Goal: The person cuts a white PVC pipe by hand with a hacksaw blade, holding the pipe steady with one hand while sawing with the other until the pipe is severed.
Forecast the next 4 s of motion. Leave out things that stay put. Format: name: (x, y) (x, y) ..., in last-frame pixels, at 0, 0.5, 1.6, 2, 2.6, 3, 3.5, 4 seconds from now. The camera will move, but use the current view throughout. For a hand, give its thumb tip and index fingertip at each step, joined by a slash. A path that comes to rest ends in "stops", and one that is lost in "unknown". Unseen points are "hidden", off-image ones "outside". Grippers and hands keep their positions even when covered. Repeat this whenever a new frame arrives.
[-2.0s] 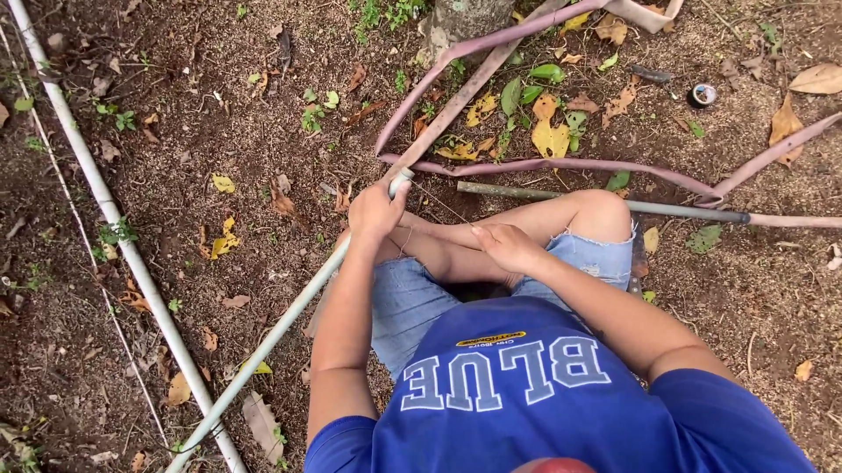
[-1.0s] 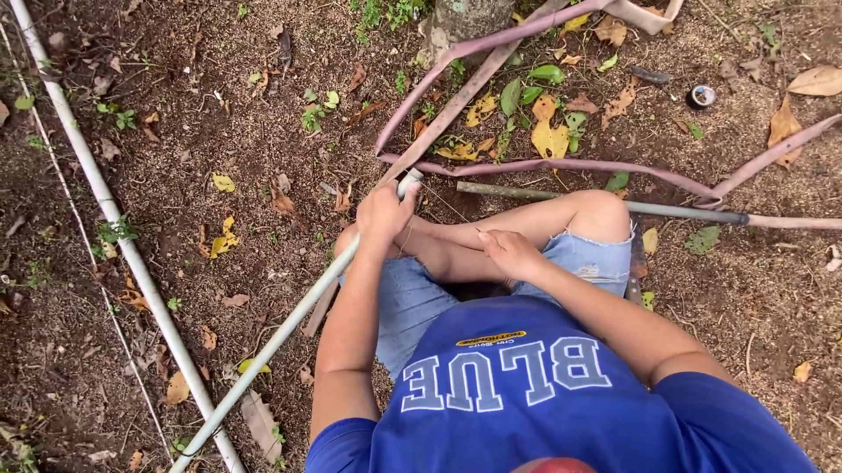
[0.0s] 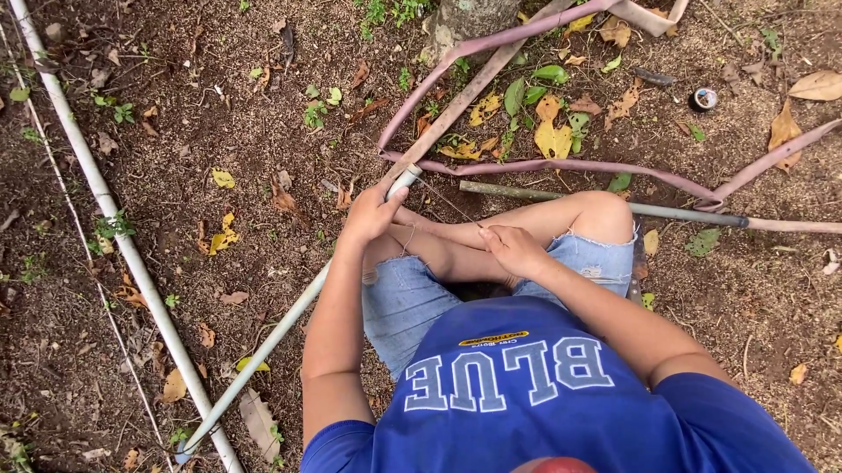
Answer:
left hand: (405, 195)/(399, 197) (405, 197)/(405, 188) (412, 193)/(405, 199) (417, 181)/(409, 191) (397, 175)/(407, 183) (355, 158)/(389, 159) (423, 183)/(410, 177) (415, 180)/(408, 180)

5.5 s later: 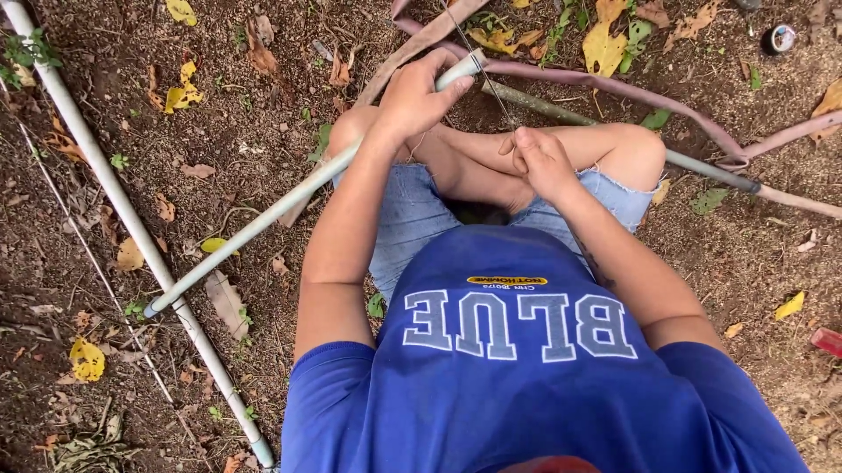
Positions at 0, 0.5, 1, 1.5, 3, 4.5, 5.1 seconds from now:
white PVC pipe with blue elbow: (313, 183) (312, 182) (278, 192) (296, 189) (286, 189) (267, 202) (281, 210)
thin hacksaw blade: (482, 68) (480, 68) (483, 79) (484, 80) (478, 77) (490, 77) (487, 89)
left hand: (464, 84)/(459, 72) (467, 74)/(453, 65) (470, 70)/(444, 83) (455, 53)/(437, 65) (454, 49)/(430, 56) (474, 63)/(451, 69) (463, 62)/(444, 73)
right hand: (521, 129)/(504, 154) (518, 131)/(505, 156) (513, 127)/(505, 153) (522, 146)/(510, 170) (510, 130)/(503, 159) (511, 114)/(504, 147) (507, 131)/(498, 155)

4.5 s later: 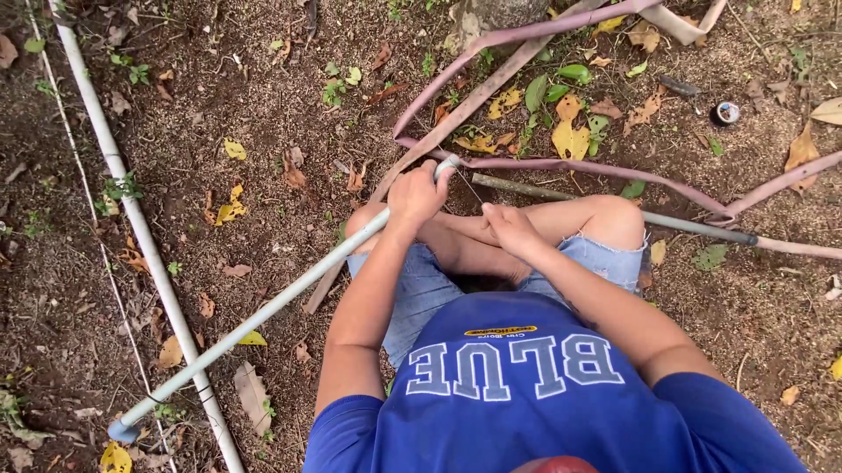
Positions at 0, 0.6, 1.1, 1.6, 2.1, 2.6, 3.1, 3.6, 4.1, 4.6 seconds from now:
right hand: (487, 206)/(487, 233) (486, 219)/(484, 240) (491, 217)/(487, 238) (496, 221)/(494, 244) (489, 216)/(489, 239) (485, 212)/(482, 229) (484, 208)/(480, 230) (485, 204)/(481, 231) (488, 210)/(485, 236) (491, 208)/(488, 232)

